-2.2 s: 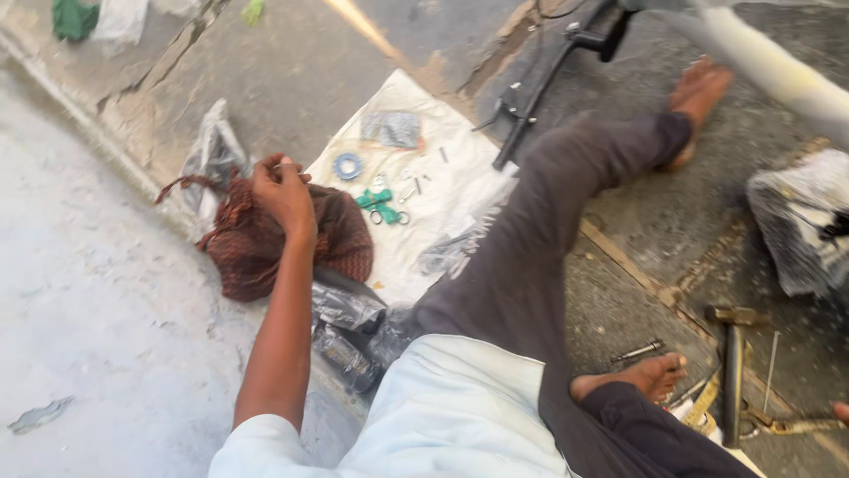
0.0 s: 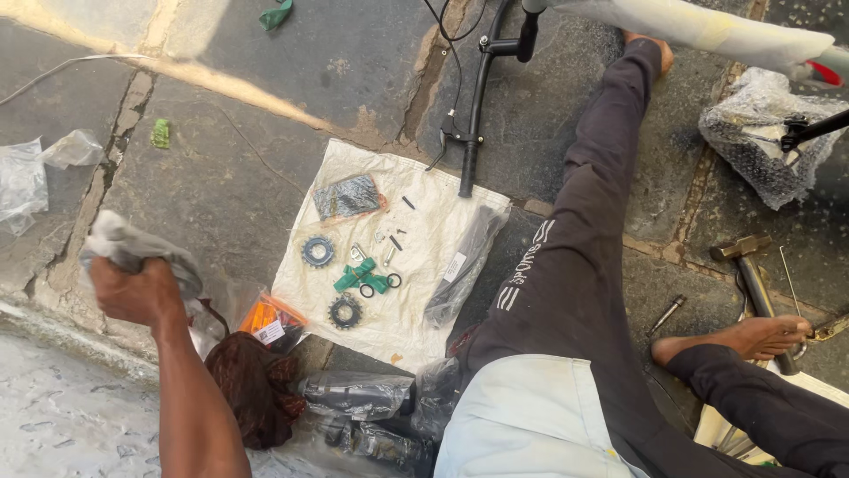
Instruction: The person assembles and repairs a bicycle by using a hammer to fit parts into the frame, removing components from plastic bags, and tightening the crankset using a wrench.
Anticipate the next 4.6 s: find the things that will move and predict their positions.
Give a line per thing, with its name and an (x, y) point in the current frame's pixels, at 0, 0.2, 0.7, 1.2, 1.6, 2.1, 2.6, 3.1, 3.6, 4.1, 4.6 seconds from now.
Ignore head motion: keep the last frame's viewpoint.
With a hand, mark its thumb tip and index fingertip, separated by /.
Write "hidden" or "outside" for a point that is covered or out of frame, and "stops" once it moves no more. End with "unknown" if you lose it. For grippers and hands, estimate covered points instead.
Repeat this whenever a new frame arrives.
clear plastic bag: (143, 255) (106, 241) (793, 281) outside outside outside (833, 331) (840, 318) outside (715, 280) (724, 341)
black chainring with crank arm: hidden (117, 247) (741, 310) (782, 363) (771, 361) (779, 357) (772, 355) (721, 342) (779, 283) (640, 284) (695, 295)
left hand: (135, 236)/(127, 242) (103, 239)/(80, 235) (679, 260)/(665, 268) outside outside outside (848, 183)/outside (813, 225)/(793, 234) outside/(839, 297) (750, 302)/(735, 301) (759, 333)/(758, 337)

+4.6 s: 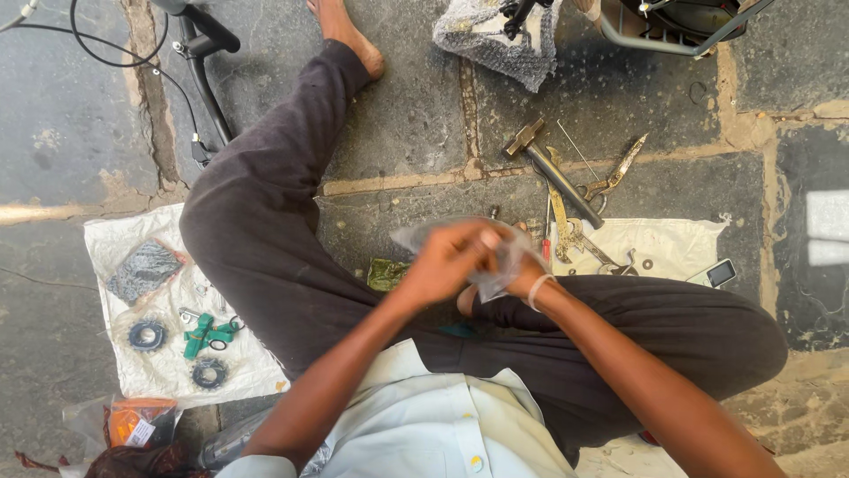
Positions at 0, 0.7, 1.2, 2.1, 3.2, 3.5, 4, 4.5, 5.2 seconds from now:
clear plastic bag: (471, 252) (545, 233) (510, 285) hidden hidden hidden hidden hidden hidden
black chainring with crank arm: (464, 208) (527, 193) (468, 250) (548, 221) (688, 144) (699, 95) (659, 73) (583, 46) outside
black crank arm: hidden hidden hidden (619, 314) (555, 244) (574, 169) (424, 117) (429, 158) (460, 108)
yellow-green wrapper: (386, 274) (427, 142) (451, 138) hidden hidden hidden hidden hidden hidden
left hand: (490, 235)/(501, 232) (437, 157)/(448, 165) (421, 143)/(412, 147) unknown
right hand: (478, 261)/(472, 245) (568, 283)/(583, 265) (552, 327)/(519, 319) (595, 309)/(577, 297) (635, 232)/(579, 215) (627, 126)/(614, 125) (635, 135)/(644, 133) (598, 132)/(576, 156) outside

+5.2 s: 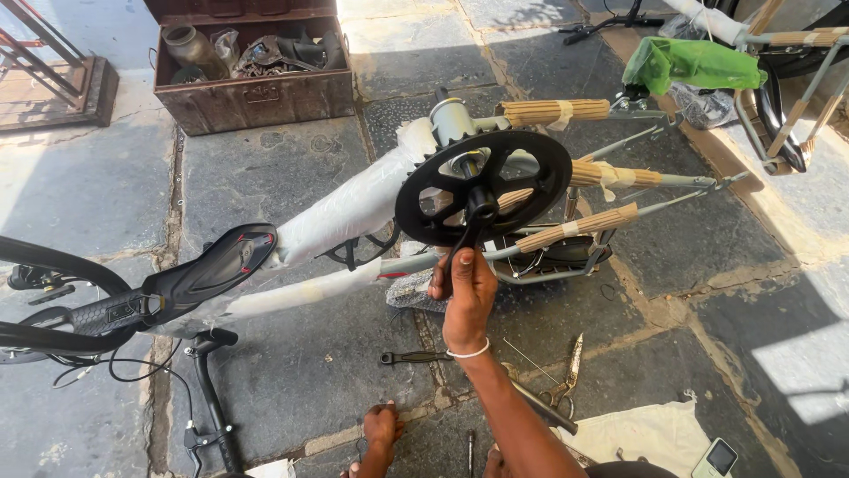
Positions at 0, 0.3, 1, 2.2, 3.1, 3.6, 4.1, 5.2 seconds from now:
black chainring with crank arm: (483, 190) (477, 175) (474, 164) (473, 155) (480, 149) (477, 177) stops
left hand: (393, 394)/(397, 402) (395, 396)/(399, 403) (394, 392)/(396, 401) (400, 392)/(399, 400) (399, 387)/(396, 392) outside outside outside
right hand: (470, 255)/(446, 272) (465, 240)/(438, 256) (463, 226)/(439, 240) (473, 221)/(459, 223) (430, 246)/(481, 181) (456, 398)/(464, 366) (425, 413)/(441, 369) (452, 458)/(460, 448)

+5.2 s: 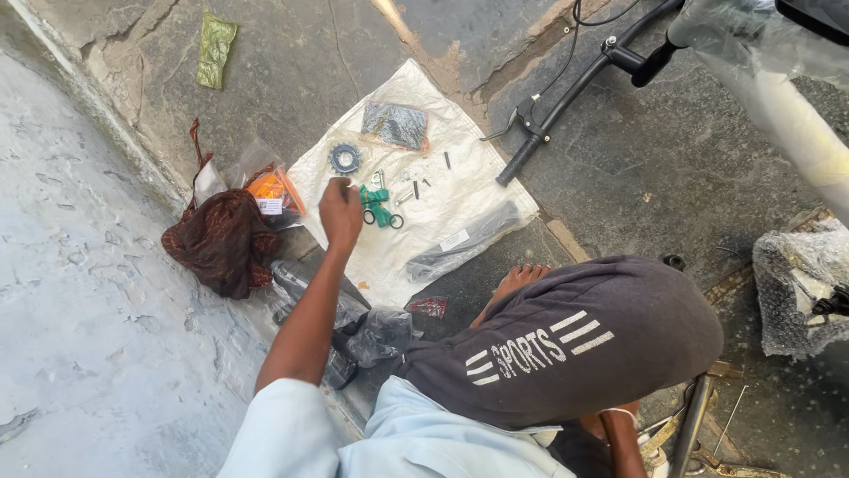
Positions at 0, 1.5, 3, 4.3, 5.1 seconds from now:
silver cotter pin: (405, 197) outside outside outside outside
small metal nut: hidden (687, 470) (815, 433) hidden hidden
left hand: (355, 188)/(350, 182) outside (815, 406)/(815, 424) outside outside
right hand: (589, 371)/(599, 376) outside (844, 466)/outside outside outside

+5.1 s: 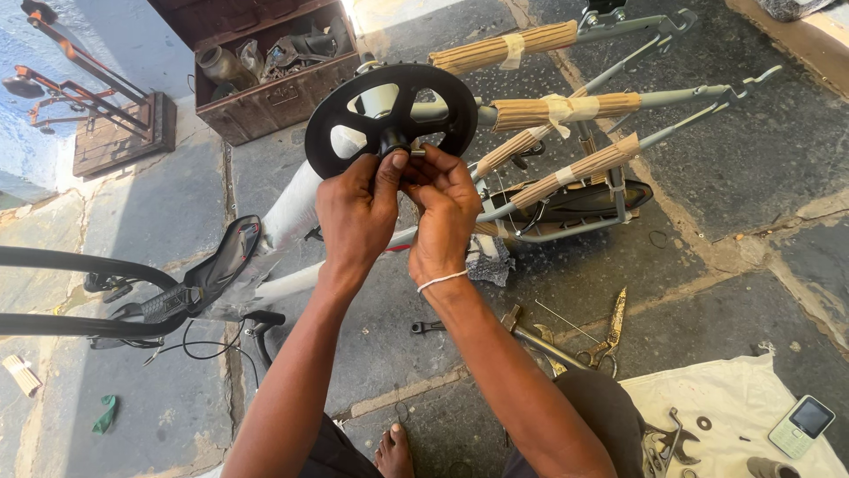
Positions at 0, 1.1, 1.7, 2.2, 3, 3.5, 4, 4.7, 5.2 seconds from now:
black chainring with crank arm: (391, 123) (394, 128) (396, 174) (413, 120) (449, 119) (452, 120) (452, 121) (442, 126) (440, 129)
steel hammer: (541, 345) (541, 345) (541, 345) (541, 345) (525, 188) (534, 191) (523, 191) (555, 193) (503, 203)
silver cotter pin: (417, 153) (416, 150) (421, 142) (425, 135) stops
left hand: (399, 152)/(387, 185) (400, 155)/(403, 176) (407, 208)/(405, 209) (408, 257)/(398, 244) (477, 183)/(479, 183) (486, 184)/(488, 187) (493, 187)/(498, 191) (486, 189)/(491, 190) (480, 190)/(490, 193)
right hand: (416, 185)/(419, 148) (429, 176)/(422, 141) (662, 467)/(676, 461) (543, 361)/(556, 349) (535, 227)/(532, 251) (540, 239)/(537, 262) (519, 250)/(522, 270) (563, 257)/(560, 275) (522, 247)/(521, 258)

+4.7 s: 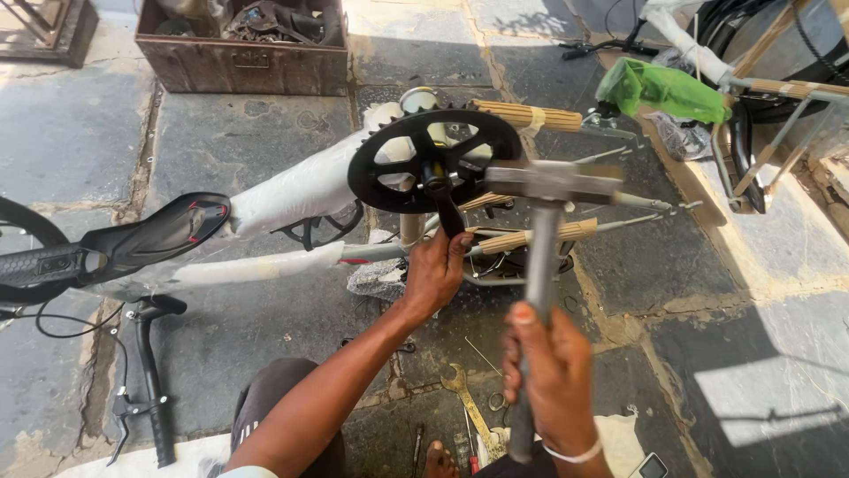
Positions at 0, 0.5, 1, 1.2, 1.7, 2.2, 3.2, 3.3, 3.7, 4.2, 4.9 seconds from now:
black chainring with crank arm: (435, 161) (430, 161) (435, 166) (418, 150) (419, 162) (421, 178) stops
steel hammer: (541, 263) (500, 261) (691, 429) (499, 244) (538, 395) (507, 391) hidden hidden hidden hidden hidden
small metal nut: hidden hidden hidden hidden hidden (371, 378) (436, 414) (436, 417) (433, 416) (433, 420) (396, 186)
left hand: (466, 235)/(465, 236) (458, 235)/(461, 237) (459, 240)/(457, 242) (448, 231)/(447, 231) (290, 201)/(281, 167) (352, 324)/(403, 338) (427, 410)/(432, 407) (430, 413)/(434, 406) (429, 417)/(438, 399) (424, 429)/(433, 409) (392, 193)/(391, 181)
right hand: (539, 326)/(526, 340) (515, 311)/(503, 319) (726, 392)/(694, 385) (476, 308)/(478, 328) (518, 420)/(530, 434) (516, 396)/(527, 397) (438, 425)/(437, 405) (437, 427)/(434, 406) (438, 427)/(436, 402) (445, 428)/(466, 384) (490, 413)/(505, 378)

